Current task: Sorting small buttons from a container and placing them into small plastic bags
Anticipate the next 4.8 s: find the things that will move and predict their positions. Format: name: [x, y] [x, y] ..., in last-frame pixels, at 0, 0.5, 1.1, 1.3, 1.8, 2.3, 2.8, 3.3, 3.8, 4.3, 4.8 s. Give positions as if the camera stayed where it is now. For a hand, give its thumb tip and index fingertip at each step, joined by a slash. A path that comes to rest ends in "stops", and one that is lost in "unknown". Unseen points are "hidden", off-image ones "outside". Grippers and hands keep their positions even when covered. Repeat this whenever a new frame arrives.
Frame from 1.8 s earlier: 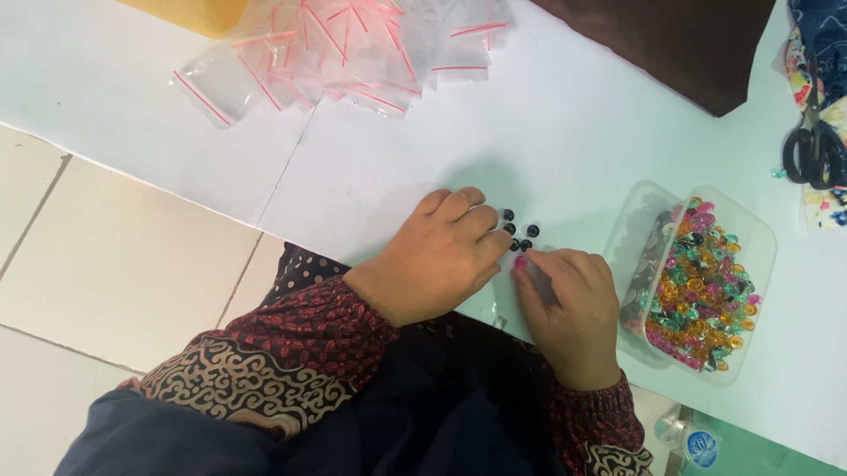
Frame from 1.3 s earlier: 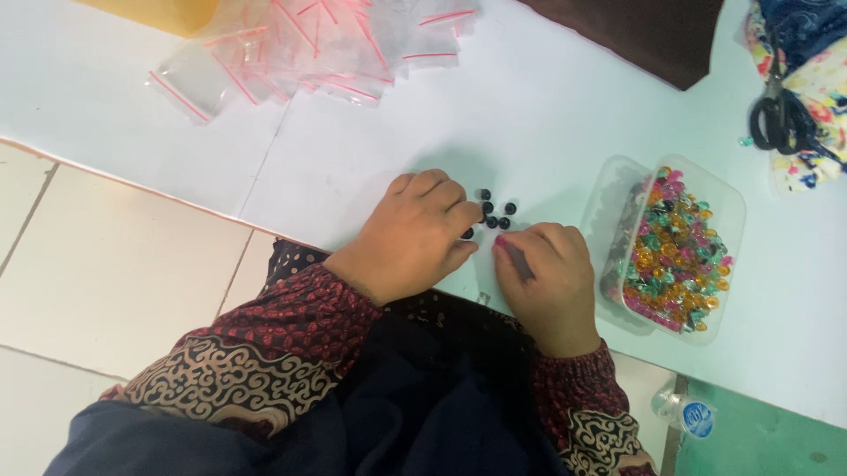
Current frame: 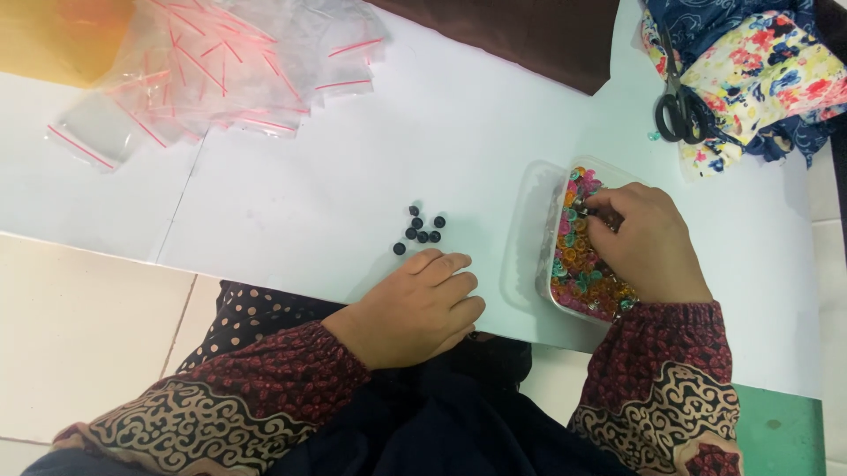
small black button: hidden hidden hidden [508, 254] [424, 255] [431, 250] [437, 247] [445, 242] stops
left hand: [478, 317]/[465, 309] [471, 319]/[453, 315] [461, 316]/[438, 322] [462, 318]/[450, 321] [401, 311]/[397, 303] [398, 297]/[390, 297] [397, 296]/[389, 297] [392, 300]/[384, 301] [389, 305]/[381, 305] [395, 300]/[388, 300] [386, 306]/[390, 301]
right hand: [592, 220]/[587, 202] [598, 217]/[596, 206] [602, 216]/[610, 226] [499, 250]/[510, 258] [419, 253]/[428, 255] [455, 244]/[443, 248] [448, 248]/[433, 248] [450, 241]/[443, 235] [430, 241]/[434, 219] [401, 245]/[399, 234] [415, 235]/[420, 232]

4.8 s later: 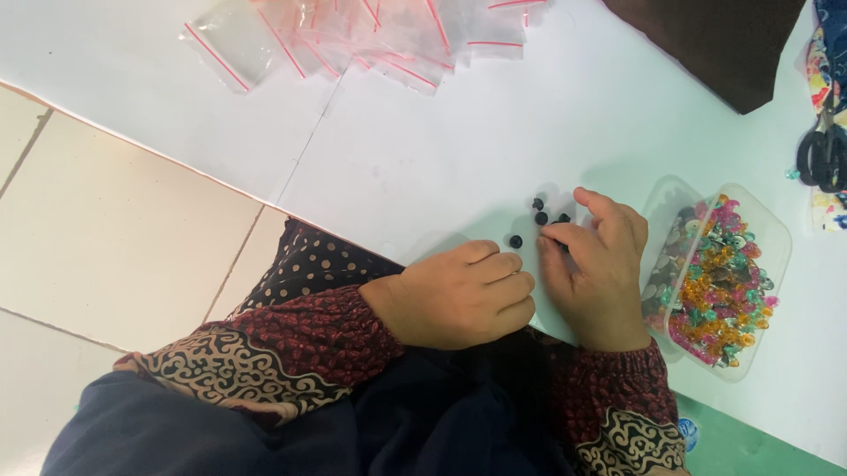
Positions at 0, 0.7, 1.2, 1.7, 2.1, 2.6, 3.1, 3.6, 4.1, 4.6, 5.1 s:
left hand: [525, 308]/[518, 300] [497, 265]/[526, 242] [520, 277]/[545, 252] [538, 296]/[551, 282] [545, 309]/[552, 291] [667, 350]/[684, 330] [756, 338]/[753, 301] [758, 324]/[755, 290] [789, 308]/[765, 295] [765, 320]/[750, 294] [758, 324]/[744, 296]
right hand: [542, 230]/[549, 228] [546, 225]/[529, 211] [536, 227]/[540, 224] [679, 311]/[684, 310] [791, 338]/[781, 326] [791, 349]/[799, 336] [794, 366]/[751, 309] [779, 360]/[767, 320] [831, 217]/[819, 205] [759, 250]/[738, 226] [734, 257]/[728, 233]

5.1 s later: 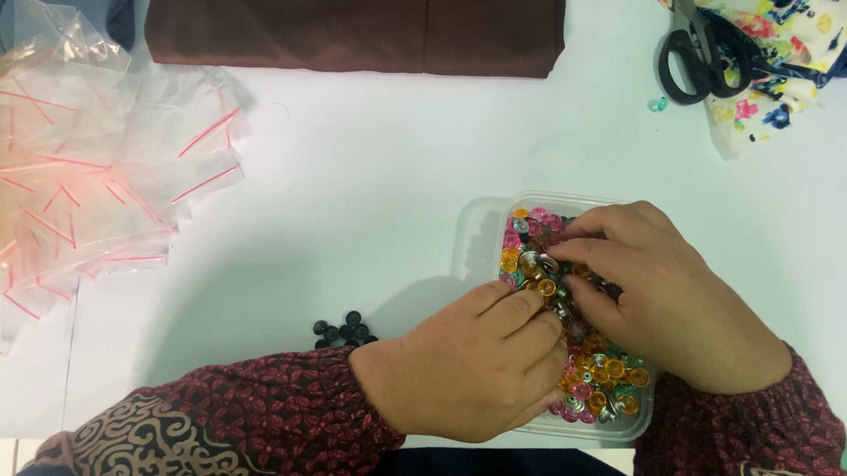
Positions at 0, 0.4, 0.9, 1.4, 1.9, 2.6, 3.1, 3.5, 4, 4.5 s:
small black button: hidden hidden hidden [592, 251] outside [311, 305] [295, 332] stops
left hand: [568, 395]/[557, 351] [568, 392]/[554, 353] [569, 386]/[549, 353] [558, 382]/[540, 366] outside [262, 279]/[263, 291] [289, 275]/[290, 290] [289, 292]/[286, 298] [274, 297]/[272, 315] [277, 309]/[291, 335]
right hand: [570, 278]/[549, 252] [564, 268]/[554, 251] [554, 299]/[547, 283] [588, 258]/[590, 241] outside/[517, 471] [308, 314]/[302, 291] [325, 345]/[293, 328] [363, 378]/[342, 343] [356, 371]/[347, 355] [337, 381]/[307, 342]

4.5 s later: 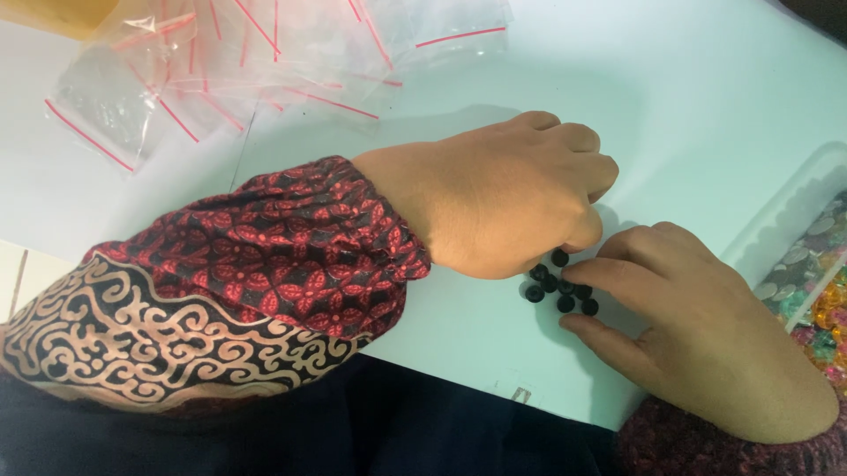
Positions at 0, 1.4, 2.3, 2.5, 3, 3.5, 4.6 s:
left hand: [540, 228]/[541, 261] [536, 249]/[536, 258] [536, 229]/[532, 255] [540, 237]/[531, 254] [538, 232]/[528, 252] [536, 231]/[527, 250] [542, 236]/[535, 247]
right hand: [574, 326]/[565, 277] [583, 315]/[563, 281] [593, 301]/[562, 278] [593, 298]/[567, 275] [579, 292]/[563, 267] [575, 298]/[562, 265] [590, 283]/[576, 253]

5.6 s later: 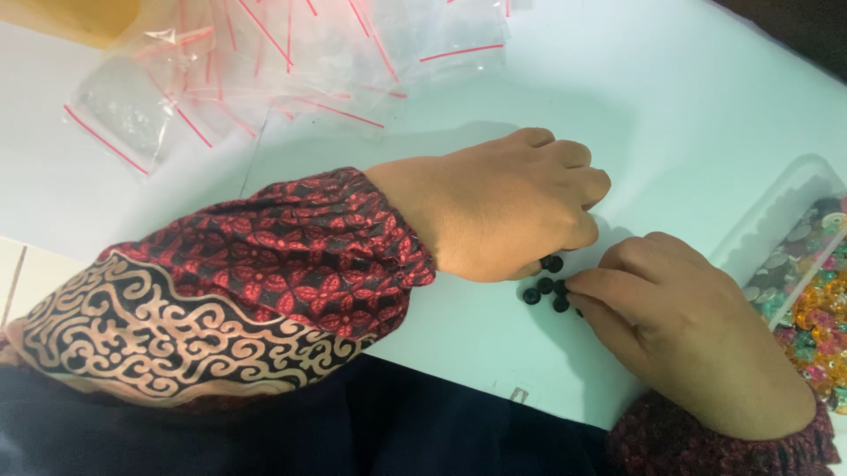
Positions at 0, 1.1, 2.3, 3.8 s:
small clear zip bag with red seal: hidden hidden outside [620, 461]
left hand: [530, 237]/[528, 252] [468, 352]/[474, 315] [343, 73]/outside [598, 451]/[593, 436]
right hand: [581, 297]/[575, 289] [606, 242]/[602, 235] outside [635, 442]/[662, 458]

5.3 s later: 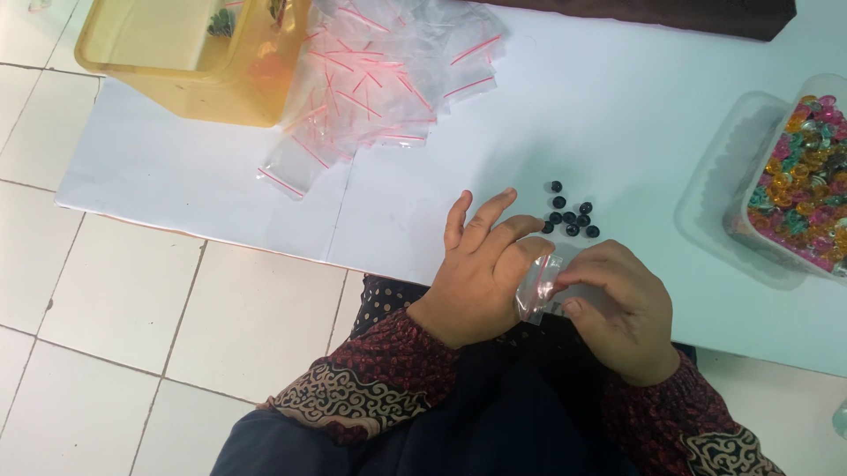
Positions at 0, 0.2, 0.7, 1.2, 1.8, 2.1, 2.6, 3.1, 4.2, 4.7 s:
small clear zip bag with red seal: [540, 286] [545, 286] [548, 283] [555, 282] [557, 280] [554, 277] [540, 270] [542, 273] [512, 263] [513, 262]
left hand: [558, 264]/[550, 244] [565, 270]/[551, 245] [568, 306]/[562, 245] [567, 295]/[560, 244] [564, 293]/[564, 248] [563, 287]/[560, 251] [555, 292]/[545, 239] [556, 294]/[547, 240] [535, 293]/[517, 222] [532, 289]/[516, 223]
right hand: [563, 293]/[558, 276] [546, 292]/[548, 279] [561, 285]/[564, 286] [583, 277]/[564, 275] [576, 275]/[574, 275] [576, 266]/[576, 272] [592, 240]/[578, 208] [605, 235]/[589, 223] [560, 248]/[564, 237] [570, 250]/[559, 252]

